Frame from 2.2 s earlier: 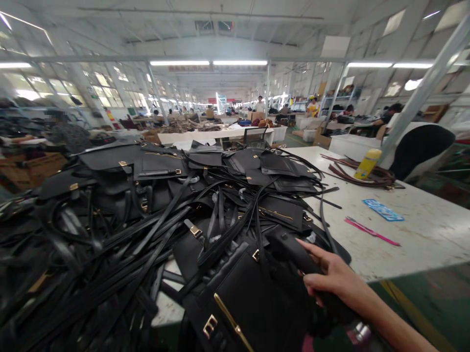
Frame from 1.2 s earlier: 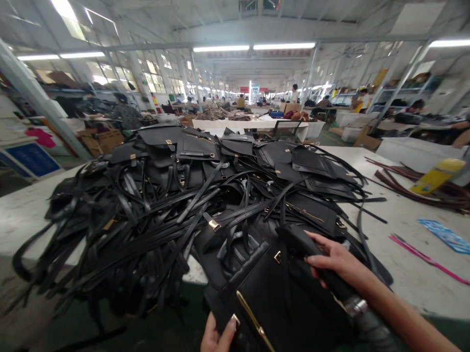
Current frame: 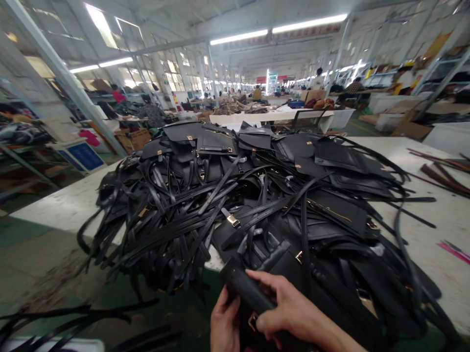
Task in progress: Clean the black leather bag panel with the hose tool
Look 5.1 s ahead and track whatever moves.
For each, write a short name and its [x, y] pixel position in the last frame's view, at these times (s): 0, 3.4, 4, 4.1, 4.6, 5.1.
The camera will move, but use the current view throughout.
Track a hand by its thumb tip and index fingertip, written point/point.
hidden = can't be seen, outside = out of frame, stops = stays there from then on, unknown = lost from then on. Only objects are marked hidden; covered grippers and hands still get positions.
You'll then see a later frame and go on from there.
black hose tool with ribbed gray hose: [263, 308] hidden [333, 273] [322, 265] [308, 229] [309, 240]
black leather bag panel with gold zipper: [283, 288] [265, 233] [263, 242] [261, 241] [259, 241] [265, 245]
left hand: [240, 298]/[233, 279] [273, 269]/[282, 264] [282, 278]/[291, 283] [284, 279]/[293, 285] [273, 238]/[273, 224] [272, 209]/[277, 206]

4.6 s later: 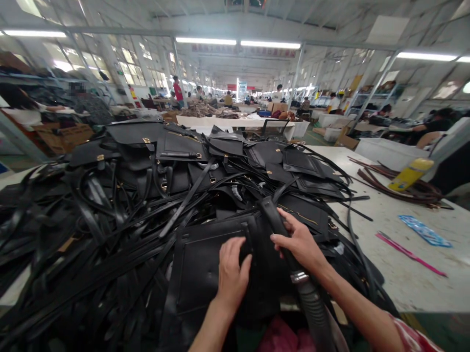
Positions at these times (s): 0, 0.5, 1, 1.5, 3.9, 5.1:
black hose tool with ribbed gray hose: [286, 246] [288, 259] [290, 254] [290, 251] [269, 225] [310, 317]
black leather bag panel with gold zipper: [235, 266] [241, 268] [241, 274] [245, 273] [275, 219] [258, 255]
left hand: [250, 260]/[250, 243] [248, 224]/[253, 220] [247, 222]/[249, 220] [251, 220]/[252, 217] [243, 212]/[245, 210] [249, 216]/[249, 216]
right hand: [271, 236]/[274, 209] [274, 253]/[270, 223] [276, 241]/[272, 217] [275, 238]/[268, 217] [269, 241]/[264, 214] [316, 343]/[293, 288]

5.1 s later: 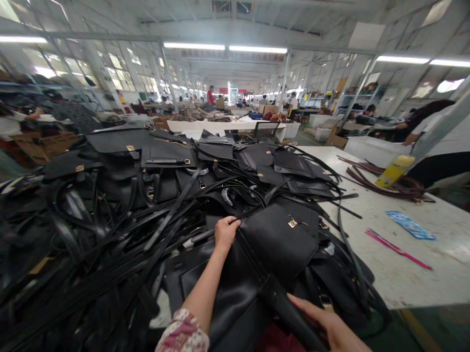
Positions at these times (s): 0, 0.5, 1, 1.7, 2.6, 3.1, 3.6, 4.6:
black hose tool with ribbed gray hose: [300, 328] [302, 322] outside outside [227, 330] [227, 326] [231, 320] [261, 296]
black leather bag panel with gold zipper: [250, 262] [240, 253] [241, 252] [239, 261] [243, 257] [238, 255] [251, 255] [246, 248]
left hand: [239, 222]/[239, 221] [219, 214]/[217, 202] outside/[220, 349] outside/[217, 328] [187, 292]/[187, 275] [184, 290]/[185, 277] [191, 298]/[192, 281] [184, 284]/[184, 269]
right hand: outside/[283, 296] [302, 346]/[284, 283] outside/[257, 348] outside/[257, 351] outside/[212, 291] [210, 326]/[204, 276] [211, 329]/[206, 273] [259, 319]/[248, 257]

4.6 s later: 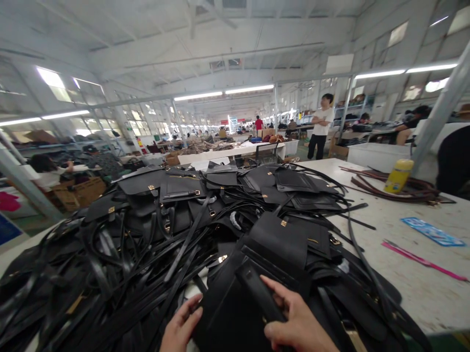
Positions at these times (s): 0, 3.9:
black hose tool with ribbed gray hose: [272, 313] [393, 345]
black leather bag panel with gold zipper: [257, 269] [313, 284]
left hand: [203, 308]/[202, 294] [281, 292]/[276, 289]
right hand: [271, 335]/[258, 277] outside/[352, 303]

